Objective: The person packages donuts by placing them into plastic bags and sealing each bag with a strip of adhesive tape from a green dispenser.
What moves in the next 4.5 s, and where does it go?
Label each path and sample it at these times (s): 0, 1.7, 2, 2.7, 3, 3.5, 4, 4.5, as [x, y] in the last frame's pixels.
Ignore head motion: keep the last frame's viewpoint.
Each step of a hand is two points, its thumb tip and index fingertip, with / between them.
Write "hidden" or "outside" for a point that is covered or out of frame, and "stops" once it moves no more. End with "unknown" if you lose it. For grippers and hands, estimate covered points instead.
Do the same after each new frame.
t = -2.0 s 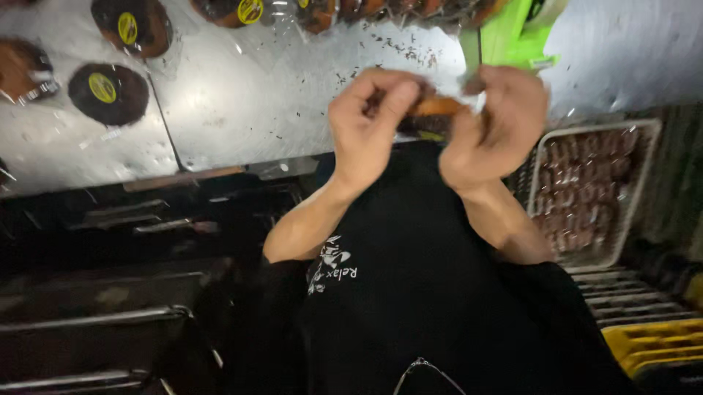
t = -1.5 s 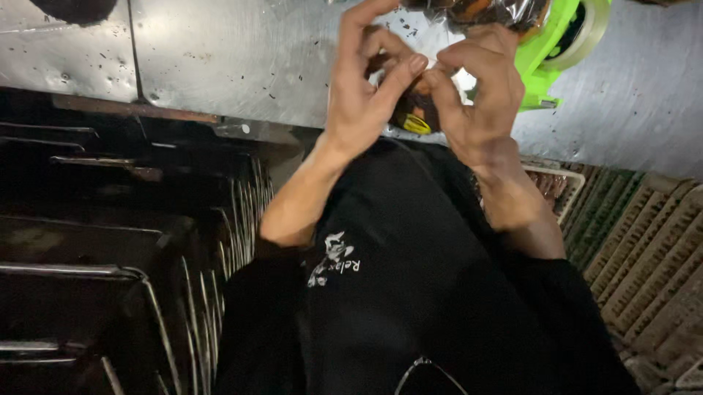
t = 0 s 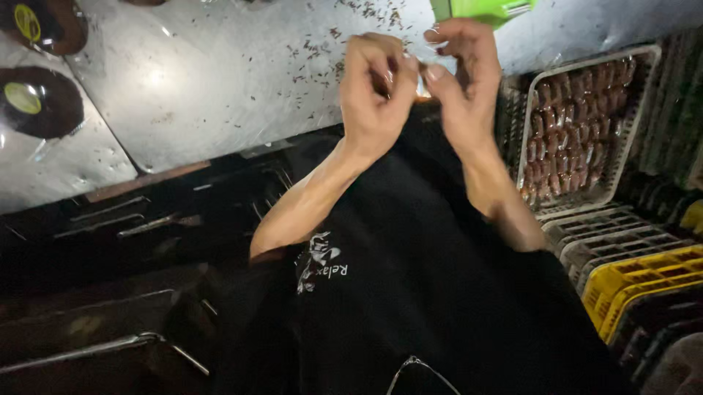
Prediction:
green tape dispenser: [483, 9] [483, 9] outside outside stops
bagged chocolate donut: outside outside [201, 8] [299, 61] [304, 77] [389, 76] [411, 14] [394, 13]

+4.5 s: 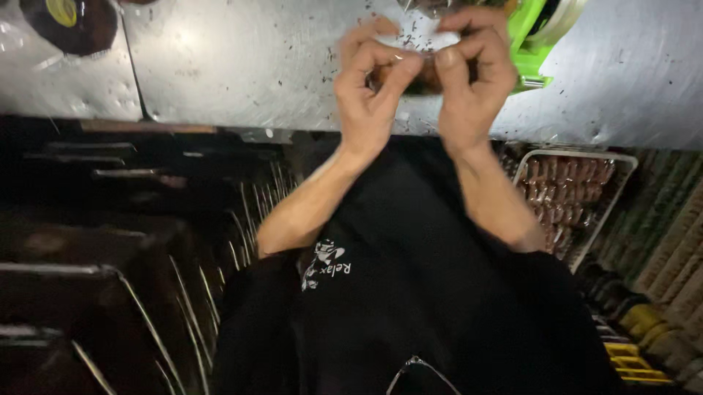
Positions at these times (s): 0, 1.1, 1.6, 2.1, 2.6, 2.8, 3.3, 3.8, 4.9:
bagged chocolate donut: [417, 75] [361, 78] outside outside stops
bagged chocolate donut: hidden hidden hidden outside [321, 58] [378, 42] [386, 116] [378, 71] [389, 84]
left hand: [411, 58]/[385, 55] [369, 51]/[342, 48] outside outside outside [314, 68]/[337, 37] [364, 33]/[379, 28] [365, 43]/[367, 35] [385, 48]/[368, 46]
right hand: [435, 49]/[445, 50] [370, 81]/[379, 75] [342, 21]/[359, 2] [313, 18]/outside [330, 33]/[338, 20] [392, 49]/[407, 50] [460, 82]/[457, 75] [371, 59]/[389, 16] [489, 50]/[490, 68]

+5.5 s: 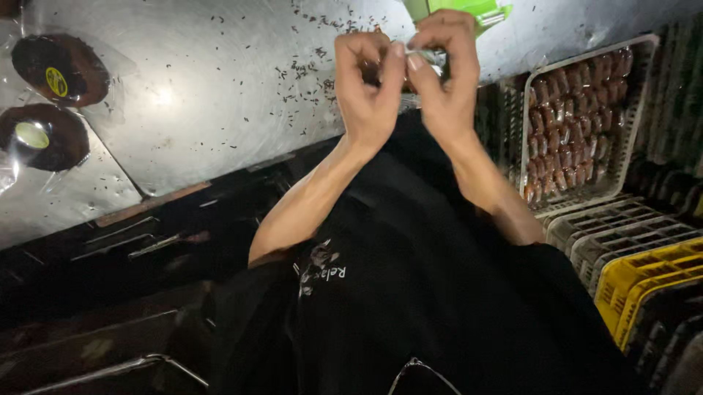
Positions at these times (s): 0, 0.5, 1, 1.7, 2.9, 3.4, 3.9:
bagged chocolate donut: [409, 66] outside outside stops
bagged chocolate donut: hidden hidden hidden [365, 70] [410, 71] [390, 47] [386, 49]
left hand: [397, 50]/[374, 54] outside unknown
right hand: [416, 64]/[421, 46] [346, 31]/outside [251, 59]/[240, 11] [415, 14]/[411, 17] [425, 39]/[434, 28] outside [465, 58]/[461, 72]

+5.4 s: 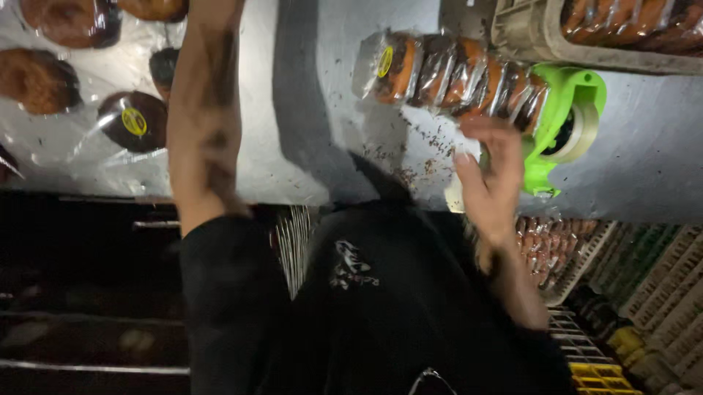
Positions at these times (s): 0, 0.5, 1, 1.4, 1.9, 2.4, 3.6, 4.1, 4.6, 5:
bagged chocolate donut: hidden [364, 84] [486, 221] [506, 232] [455, 213] [476, 190] [415, 160] [376, 56] stops
bagged chocolate donut: hidden hidden hidden hidden hidden hidden hidden hidden [260, 54] [335, 153]
right hand: [461, 149]/[482, 125] [377, 114]/[415, 55] [611, 292]/[601, 273] [611, 304]/[623, 290] [492, 237]/[510, 241] [557, 238]/[583, 233] [439, 195]/[454, 182] [458, 165]/[466, 158] [324, 130]/[337, 88] [356, 162]/[374, 122]

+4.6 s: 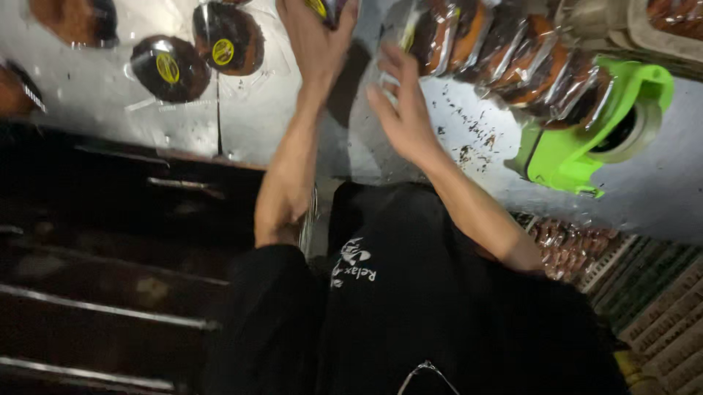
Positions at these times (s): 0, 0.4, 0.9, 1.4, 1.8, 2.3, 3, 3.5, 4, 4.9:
bagged chocolate donut: [324, 9] [385, 112] [610, 250] [601, 227] [542, 206] [537, 151] [573, 168] [550, 157] [536, 158] [529, 140]
left hand: [340, 12]/outside [328, 79]/[343, 55] [599, 184]/[596, 169] [589, 211]/[594, 206] [554, 182]/[545, 143] [532, 146]/[521, 141] [574, 143]/[580, 134] [547, 135]/[545, 130] [558, 143]/[548, 75] [532, 120]/[511, 113]
right hand: [374, 92]/[393, 50] [407, 121]/[434, 78] outside [591, 245]/[634, 211] [559, 189]/[580, 189] [573, 141]/[590, 145] [572, 168]/[602, 152] [540, 176]/[579, 134] [554, 143]/[568, 143] [621, 156]/[616, 168]

